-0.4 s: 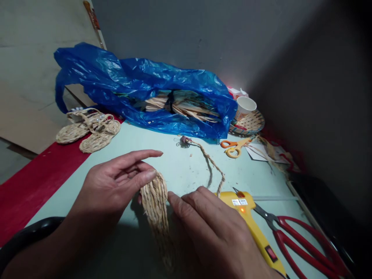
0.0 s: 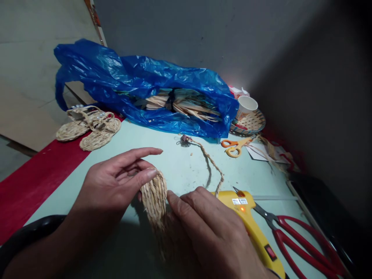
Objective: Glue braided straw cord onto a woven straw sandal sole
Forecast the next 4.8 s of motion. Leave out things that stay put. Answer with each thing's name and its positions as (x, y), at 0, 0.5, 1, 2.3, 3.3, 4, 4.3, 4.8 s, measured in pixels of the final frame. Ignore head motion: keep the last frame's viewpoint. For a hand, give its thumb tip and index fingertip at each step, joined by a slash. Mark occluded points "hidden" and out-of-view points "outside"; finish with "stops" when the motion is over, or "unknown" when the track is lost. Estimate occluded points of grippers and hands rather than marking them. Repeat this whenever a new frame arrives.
woven straw sandal sole: (157, 209) (156, 198) (161, 190) (166, 188) (164, 189) (171, 179) (179, 171) (182, 169)
braided straw cord: (219, 170) (216, 170) (218, 163) (222, 155) (221, 155) (224, 152) (227, 153) (228, 150)
left hand: (159, 166)/(160, 152) (157, 161)/(159, 152) (158, 159)/(159, 153) (162, 166)/(161, 170) (137, 134)/(132, 139) (153, 154)/(137, 174) (160, 158)/(146, 176) (159, 167)/(141, 178)
right hand: (180, 216)/(166, 211) (153, 225)/(163, 190) (170, 203)/(164, 188) (187, 199)/(173, 178) (190, 201)/(173, 181) (189, 193)/(185, 174) (193, 189)/(189, 170) (195, 188)/(195, 168)

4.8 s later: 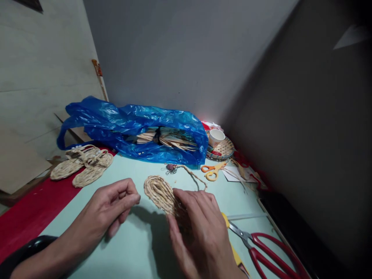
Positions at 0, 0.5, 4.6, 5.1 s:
woven straw sandal sole: (163, 196) (166, 194) (154, 207) (154, 220)
braided straw cord: (196, 177) (200, 178) (195, 185) (196, 184)
right hand: (175, 213)/(172, 194) (176, 210)/(173, 194) (167, 220)/(160, 218) (161, 228)/(155, 215)

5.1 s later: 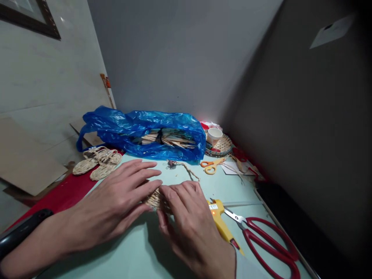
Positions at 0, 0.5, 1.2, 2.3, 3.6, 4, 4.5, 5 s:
woven straw sandal sole: (156, 200) (154, 195) (147, 192) (143, 203) (142, 197) (149, 201) (151, 200) (141, 186)
braided straw cord: (191, 171) (191, 171) (184, 174) (187, 180) (185, 182) (183, 177) (185, 178) (168, 202)
left hand: (148, 197)/(163, 187) (152, 205)/(162, 176) (145, 176)/(146, 165) (158, 189)/(152, 179) (157, 192)/(159, 178) (162, 201)/(164, 182) (161, 200)/(166, 182) (153, 185)/(150, 179)
right hand: (162, 205)/(157, 196) (162, 205)/(157, 194) (168, 199)/(159, 193) (161, 212)/(150, 215) (153, 214)/(146, 212) (164, 200)/(159, 196) (165, 201)/(160, 199) (188, 183)/(188, 174)

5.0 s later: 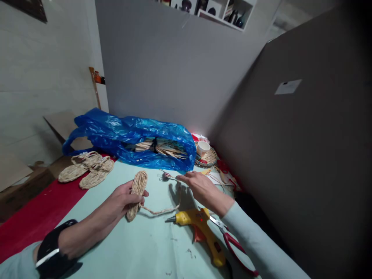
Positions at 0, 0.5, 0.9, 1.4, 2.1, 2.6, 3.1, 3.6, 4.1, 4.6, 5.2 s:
woven straw sandal sole: (137, 195) (129, 183) (131, 180) (138, 178) (161, 171) (161, 168) stops
braided straw cord: (163, 212) (161, 201) (163, 201) (172, 183) (143, 194) (152, 187) (158, 173) (150, 176) (146, 173) (159, 172) (160, 182)
pink binder clip: (166, 177) (166, 177) (177, 170) (197, 172) hidden hidden hidden hidden hidden (160, 207) (161, 213)
left hand: (149, 195)/(147, 189) (137, 172)/(137, 173) (136, 166)/(138, 167) (145, 168)/(147, 167) (165, 162)/(165, 160) (145, 175)/(143, 177) (153, 195)/(149, 200) (152, 188)/(141, 198) (158, 208)/(149, 212) (158, 206)/(153, 208) (158, 202)/(159, 205)
right hand: (179, 192)/(179, 183) (176, 188)/(174, 179) (175, 182)/(174, 173) (191, 176)/(191, 172) (174, 208)/(172, 213) (168, 204)/(164, 206) (163, 181)/(162, 182) (157, 187)/(156, 185) (157, 185)/(157, 185) (160, 187)/(164, 176) (158, 190)/(161, 177)

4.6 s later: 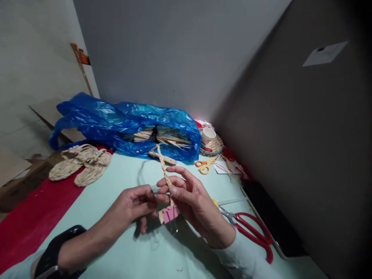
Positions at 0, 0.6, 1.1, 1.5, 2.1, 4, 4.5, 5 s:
woven straw sandal sole: (164, 158) (164, 158) (164, 158) (164, 158) (164, 158) (182, 112) hidden hidden
braided straw cord: (164, 170) (164, 178) (159, 175) (156, 167) (145, 166) hidden (158, 194) (179, 203)
pink binder clip: (169, 215) (168, 217) (166, 220) (163, 218) (166, 195) hidden hidden hidden
left hand: (164, 203)/(158, 204) (164, 199)/(164, 200) (167, 203)/(164, 212) (153, 205)/(153, 200) (166, 193)/(160, 191) unknown
right hand: (166, 186)/(169, 171) (163, 189)/(165, 171) (159, 195)/(160, 173) (156, 200)/(161, 176) (154, 205)/(159, 181) (197, 96)/(190, 103) (198, 35)/(170, 39) (178, 49)/(160, 48)

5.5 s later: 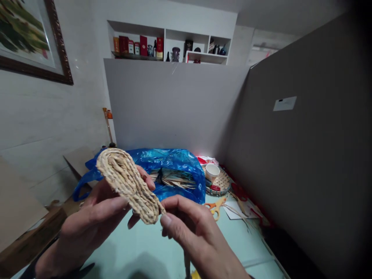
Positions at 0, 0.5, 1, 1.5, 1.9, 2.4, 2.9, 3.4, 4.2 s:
woven straw sandal sole: (129, 186) (143, 187) (148, 193) (143, 234) (145, 242) (145, 237) (149, 233) (146, 231) (144, 240)
braided straw cord: (163, 212) (172, 208) (182, 197) (171, 208) (176, 214) (164, 206) (159, 206) (154, 220) (154, 227)
left hand: (136, 191)/(142, 177) (153, 192)/(145, 181) (157, 199)/(145, 183) (143, 196)/(146, 194) (167, 208)/(169, 200) (160, 203)/(163, 206) (157, 197)/(156, 200) (153, 193)/(148, 195) (151, 194)/(146, 198)
right hand: (154, 213)/(148, 215) (176, 212)/(162, 208) (179, 200)/(172, 195) (167, 207)/(158, 208) (166, 212)/(160, 213) (171, 215)/(160, 220) (166, 233)/(156, 207) (157, 250)/(152, 208) (152, 233)/(144, 246)

